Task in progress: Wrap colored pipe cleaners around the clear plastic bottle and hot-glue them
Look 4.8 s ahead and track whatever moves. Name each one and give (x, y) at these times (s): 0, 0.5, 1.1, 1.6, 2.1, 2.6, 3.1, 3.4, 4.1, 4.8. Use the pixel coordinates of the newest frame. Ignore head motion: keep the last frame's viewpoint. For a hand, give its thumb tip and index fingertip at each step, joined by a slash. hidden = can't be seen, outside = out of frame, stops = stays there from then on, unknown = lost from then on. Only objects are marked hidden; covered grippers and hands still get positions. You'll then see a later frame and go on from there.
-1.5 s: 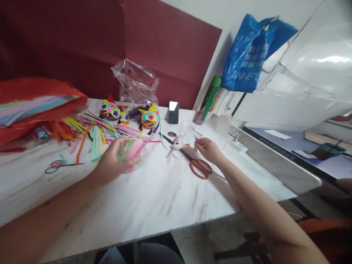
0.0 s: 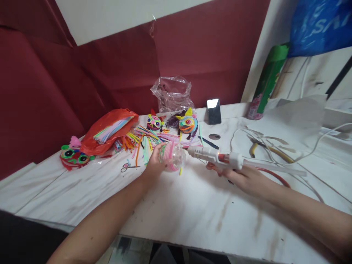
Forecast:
white hot glue gun: (216, 157) (209, 163) (207, 164) (207, 160) (207, 164) (210, 159) (210, 158) (209, 161) (210, 158) (209, 161)
left hand: (173, 160)/(166, 144) (177, 165)/(171, 147) stops
right hand: (219, 168)/(210, 169) (213, 173)/(209, 179) (214, 174)/(210, 180) (214, 173)/(210, 178) (215, 174)/(211, 181) (216, 170)/(213, 176) (216, 171)/(213, 178) (214, 174)/(212, 181) (214, 171)/(213, 177) (215, 174)/(213, 182)

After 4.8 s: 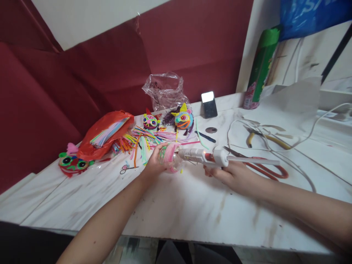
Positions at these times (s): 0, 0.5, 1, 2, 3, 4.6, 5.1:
clear plastic bottle wrapped in pink pipe cleaners: (170, 157) (169, 154) (168, 156) (170, 156) (170, 157) (165, 152) (167, 155)
white hot glue gun: (203, 156) (232, 129) (225, 143) (228, 140) stops
left hand: (173, 163)/(167, 145) (170, 159)/(164, 142) (170, 160)/(164, 143) (176, 167)/(169, 146) (176, 165)/(169, 147) (155, 146)/(157, 143) (166, 153)/(161, 144)
right hand: (210, 169)/(209, 176) (231, 136)/(230, 135) (229, 145)/(234, 146) (182, 155)/(181, 155) (179, 161)/(180, 157) (229, 144)/(237, 140) (240, 146)/(241, 147)

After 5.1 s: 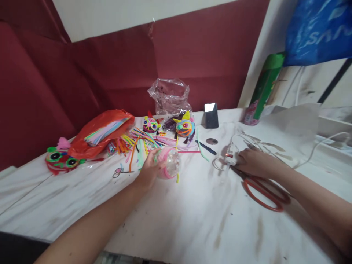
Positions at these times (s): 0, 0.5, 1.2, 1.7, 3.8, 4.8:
clear plastic bottle wrapped in pink pipe cleaners: (167, 163) (171, 165) (171, 165) (171, 165) (193, 215) (169, 194)
white hot glue gun: (231, 155) (221, 168) (211, 179) (211, 180) (226, 158) (223, 150)
left hand: (167, 161)/(162, 150) (175, 171)/(166, 152) (178, 174)/(169, 153) (178, 174)/(169, 153) (188, 232)/(197, 185) (160, 205)/(173, 174)
right hand: (242, 162)/(243, 163) (223, 179)/(216, 178) (218, 190)/(214, 195) (217, 191)/(213, 193) (232, 154)/(232, 157) (175, 141)/(177, 146)

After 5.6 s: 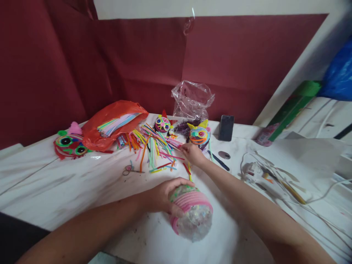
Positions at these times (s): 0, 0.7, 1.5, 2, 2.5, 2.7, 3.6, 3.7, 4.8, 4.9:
clear plastic bottle wrapped in pink pipe cleaners: (190, 210) (190, 212) (179, 179) (186, 193) (185, 190) (185, 190) (183, 183) (177, 175) (179, 179) (178, 179)
teal pipe cleaner: hidden hidden (189, 133) (185, 144) (181, 151) (189, 146) (238, 153) (222, 150) (215, 175) (216, 175)
left hand: (183, 225)/(193, 187) (185, 228)/(194, 188) (182, 186)/(178, 163) (187, 212)/(188, 174) (185, 208)/(186, 173) (186, 207)/(187, 173) (185, 201)/(183, 168) (181, 182)/(176, 161) (180, 184)/(178, 163) (180, 183)/(178, 163)
right hand: (182, 151)/(178, 152) (177, 151)/(176, 153) (196, 134)/(194, 133) (194, 136)/(193, 137) (194, 140)/(194, 141) (202, 138)/(203, 140) (230, 157)/(227, 156) (224, 155)/(220, 153) (193, 174)/(189, 178) (193, 176)/(189, 179)

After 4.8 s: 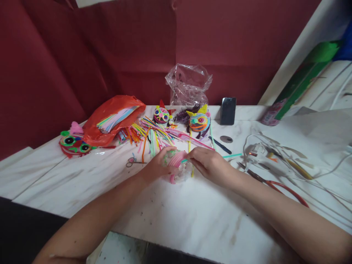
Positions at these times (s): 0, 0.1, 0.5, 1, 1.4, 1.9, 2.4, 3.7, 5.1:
teal pipe cleaner: (212, 158) (213, 159) (215, 162) (216, 162) (215, 159) (212, 157) (197, 152) (196, 150) (202, 157)
right hand: (190, 159)/(187, 163) (190, 161)/(187, 165) (189, 162)/(186, 166) (188, 165)/(185, 169) (190, 164)/(183, 169) (186, 165)/(183, 165) (186, 165)/(180, 166) (185, 168)/(177, 167) (186, 160)/(185, 162)

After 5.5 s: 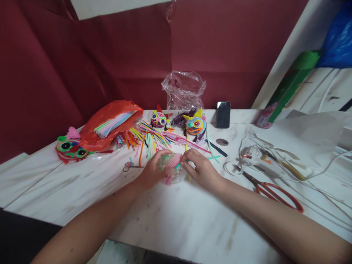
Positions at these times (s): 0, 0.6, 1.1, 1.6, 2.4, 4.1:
teal pipe cleaner: (198, 161) (198, 160) (198, 160) (198, 161) (199, 161) (202, 153)

